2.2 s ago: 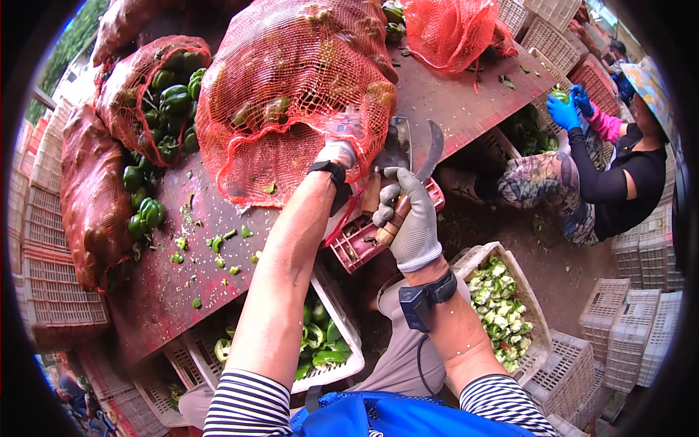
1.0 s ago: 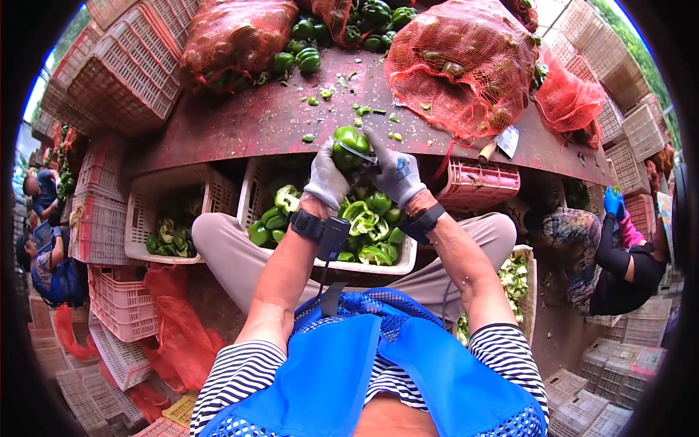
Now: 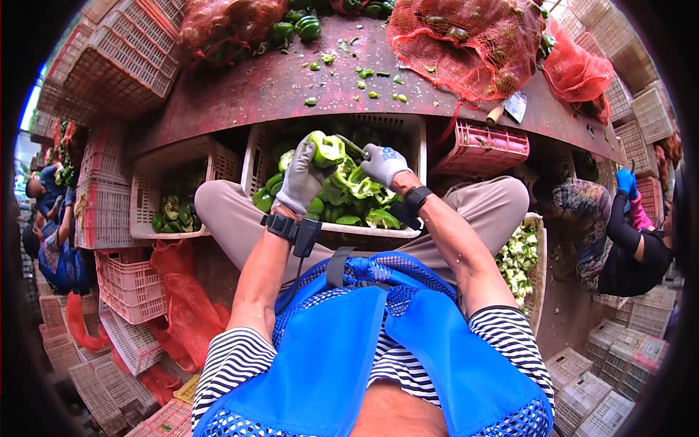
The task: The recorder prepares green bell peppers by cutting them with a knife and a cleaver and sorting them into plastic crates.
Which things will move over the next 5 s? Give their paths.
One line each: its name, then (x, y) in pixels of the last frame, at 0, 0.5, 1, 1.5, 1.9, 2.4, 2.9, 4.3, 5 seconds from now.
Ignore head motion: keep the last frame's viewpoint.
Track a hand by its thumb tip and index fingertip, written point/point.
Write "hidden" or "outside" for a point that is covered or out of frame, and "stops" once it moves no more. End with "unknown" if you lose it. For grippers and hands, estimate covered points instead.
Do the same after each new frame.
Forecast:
curved knife with wooden handle: (358, 151) (358, 126) (379, 121) (409, 115) (547, 217) (571, 101) (543, 117) (374, 125) (362, 132)
green bell pepper: (325, 150) (338, 137) (333, 131) (319, 139) hidden hidden hidden hidden hidden
green bell pepper: hidden hidden hidden hidden hidden hidden hidden (353, 111) (346, 137)
red plastic string: hidden hidden hidden hidden hidden hidden hidden (386, 168) (388, 185)
left hand: (309, 141)/(322, 134) (348, 146)/(334, 121) (332, 127)/(327, 116) (314, 125)/(321, 125) (323, 157)/(314, 141) (434, 76)/(427, 75) (490, 68)/(495, 56) (329, 91)/(360, 90) (322, 123)/(342, 116)
right hand: (366, 163)/(370, 159) (340, 142)/(346, 127) (341, 152)/(346, 106) (393, 148)/(385, 104) (539, 232)/(550, 217) (568, 90)/(558, 80) (537, 106)/(532, 103) (383, 132)/(380, 86) (358, 148)/(356, 117)

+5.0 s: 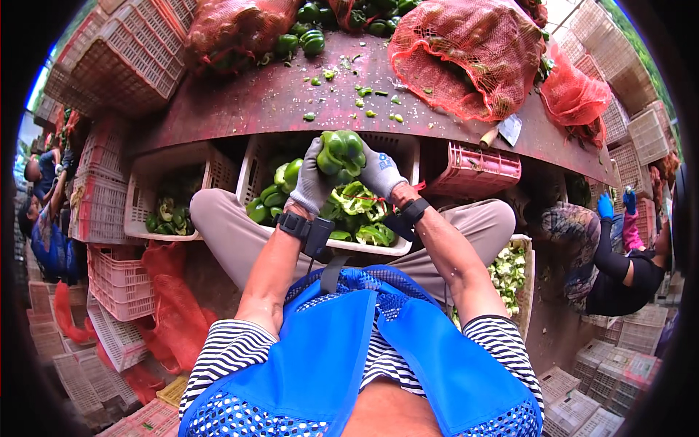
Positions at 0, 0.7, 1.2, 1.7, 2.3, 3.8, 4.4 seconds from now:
curved knife with wooden handle: (356, 151) (346, 156) (339, 176) (325, 165) (335, 147) (534, 296) (514, 339)
green bell pepper: (341, 155) (325, 193) (335, 186) (337, 190) (338, 198) hidden hidden
red plastic string: (379, 203) (376, 214) (377, 218) (384, 212) (383, 209) (539, 207) (497, 309)
left hand: (319, 139)/(338, 134) (313, 163)/(334, 164) (346, 193)/(346, 162) (344, 182)/(345, 172) (336, 178)/(344, 175) (569, 188)/(575, 185) (524, 283)/(546, 261)
right hand: (352, 166)/(352, 135) (346, 182)/(350, 156) (348, 191)/(344, 168) (341, 176)/(344, 164) (345, 166)/(350, 156) (518, 300)/(524, 303) (505, 339)/(508, 341)

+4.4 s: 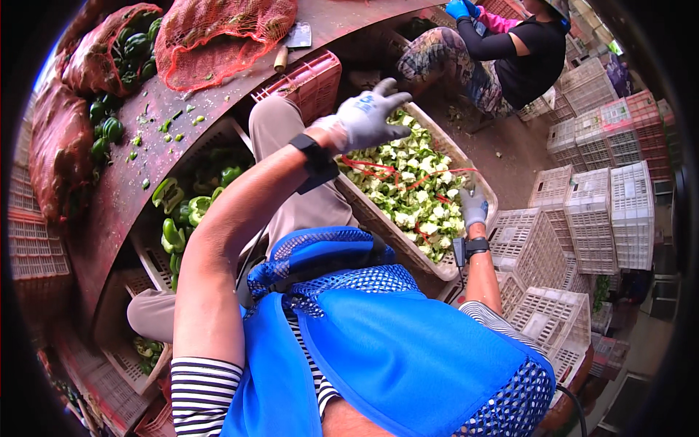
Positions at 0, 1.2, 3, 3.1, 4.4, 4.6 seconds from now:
curved knife with wooden handle: (470, 184) (244, 66) (204, 159) (203, 157) hidden hidden
green bell pepper: hidden hidden (171, 194) (171, 193) (182, 192) (184, 186)
left hand: (403, 131)/(407, 95) (246, 29)/(227, 22) (167, 203)/(161, 199) (167, 203)/(161, 199) (183, 193)/(181, 176) (185, 186)/(179, 178)
right hand: (461, 190)/(466, 189) (234, 74)/(236, 69) (198, 186)/(202, 150) (197, 181)/(205, 140) (202, 198)/(184, 178) (200, 186)/(187, 170)

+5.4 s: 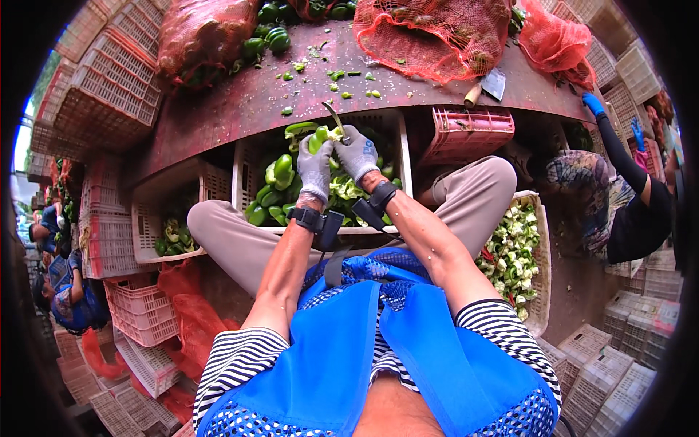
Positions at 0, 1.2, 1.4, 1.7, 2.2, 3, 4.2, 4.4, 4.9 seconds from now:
curved knife with wooden handle: (339, 123) (365, 127) (365, 127) (365, 124) (384, 121) (428, 104) (396, 102) (403, 98) (456, 107)
green bell pepper: (324, 139) (351, 142) (349, 141) (350, 138) (340, 144) hidden hidden hidden hidden
left hand: (329, 140)/(317, 134) (350, 142)/(353, 133) (351, 150)/(347, 135) (353, 150)/(348, 131) (345, 150)/(345, 136) (328, 154)/(321, 138) (298, 166)/(290, 162) (340, 173)/(330, 152) (378, 167)/(374, 158)
right hand: (332, 141)/(339, 136) (354, 147)/(363, 133) (353, 146)/(357, 134) (356, 144)/(361, 134) (375, 136)/(382, 132) (414, 112)/(413, 114) (383, 107)/(384, 109) (389, 103)/(390, 105) (437, 107)/(435, 104)

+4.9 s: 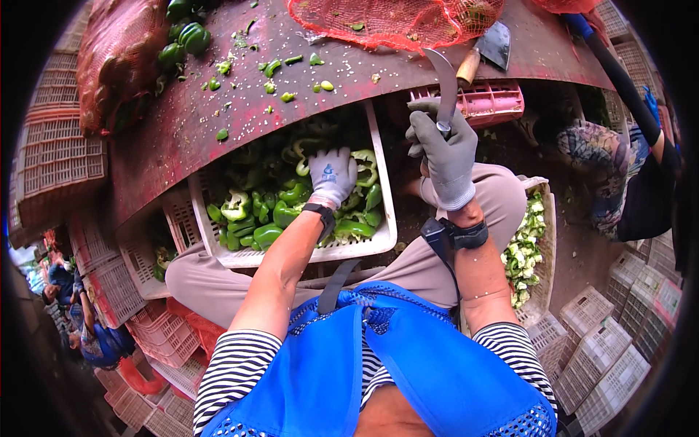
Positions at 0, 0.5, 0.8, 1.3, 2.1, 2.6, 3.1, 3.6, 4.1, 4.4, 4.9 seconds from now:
curved knife with wooden handle: (446, 109) (400, 112) (480, 64) (500, 78) (524, 75) (517, 76) (464, 51) (333, 109) (323, 128) (318, 137) (298, 164)
green bell pepper: hidden hidden hidden (492, 5) (473, 7) (501, 11) (379, 30) (284, 144) (281, 146) (274, 170) (249, 227)
left hand: (351, 164)/(345, 152) (347, 161)/(339, 152) (343, 109)/(338, 99) (469, 21)/(456, 6) (400, 38)/(383, 24) (477, 28)/(463, 13) (313, 28)/(344, 31) (274, 94)/(302, 81) (276, 107)/(283, 98) (265, 138)/(283, 122) (237, 178)/(261, 159)
right hand: (415, 115)/(411, 106) (378, 120)/(379, 112) (473, 55)/(462, 41) (483, 67)/(478, 62) (505, 58)/(504, 53) (500, 61)/(495, 55) (444, 60)/(446, 51) (336, 120)/(338, 75) (331, 129)/(326, 80) (319, 157)/(308, 114) (310, 190)/(302, 180)

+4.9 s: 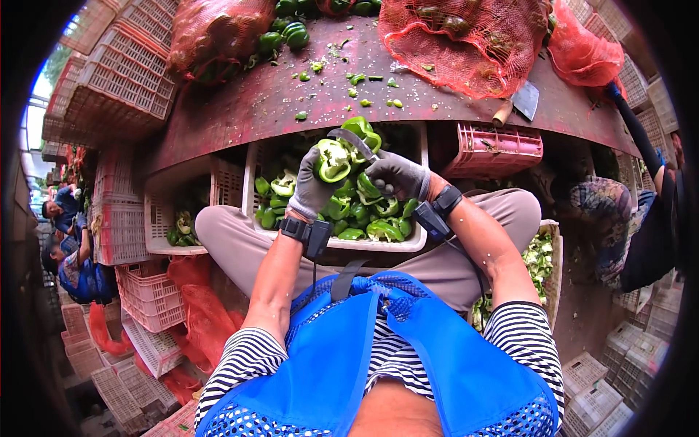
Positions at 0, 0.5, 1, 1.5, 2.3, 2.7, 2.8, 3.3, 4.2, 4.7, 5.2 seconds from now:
curved knife with wooden handle: (365, 151) (359, 145) (375, 138) (566, 145) (526, 87) (534, 107) (535, 108) (451, 81) hidden hidden (371, 135)
green bell pepper: (333, 160) (352, 163) (362, 180) hidden hidden hidden hidden hidden hidden hidden hidden
green bell pepper: hidden hidden hidden hidden hidden hidden hidden (401, 83) (370, 117) (364, 128) (338, 159)
left hand: (310, 147)/(333, 142) (350, 170)/(348, 145) (326, 166)/(352, 151) (344, 188)/(332, 163) (474, 77)/(466, 65) (476, 62)/(472, 56) (474, 57)/(470, 51) (371, 65)/(399, 67) (340, 104)/(367, 100) (343, 119)/(361, 115) (324, 149)/(341, 140)
right hand: (370, 173)/(363, 166) (357, 166)/(359, 144) (365, 158)/(368, 162) (547, 164)/(551, 157) (505, 73)/(504, 70) (515, 94)/(515, 92) (516, 93)/(518, 92) (442, 88)/(449, 71) (384, 134)/(388, 90) (384, 138)/(381, 125) (371, 150)/(371, 135)

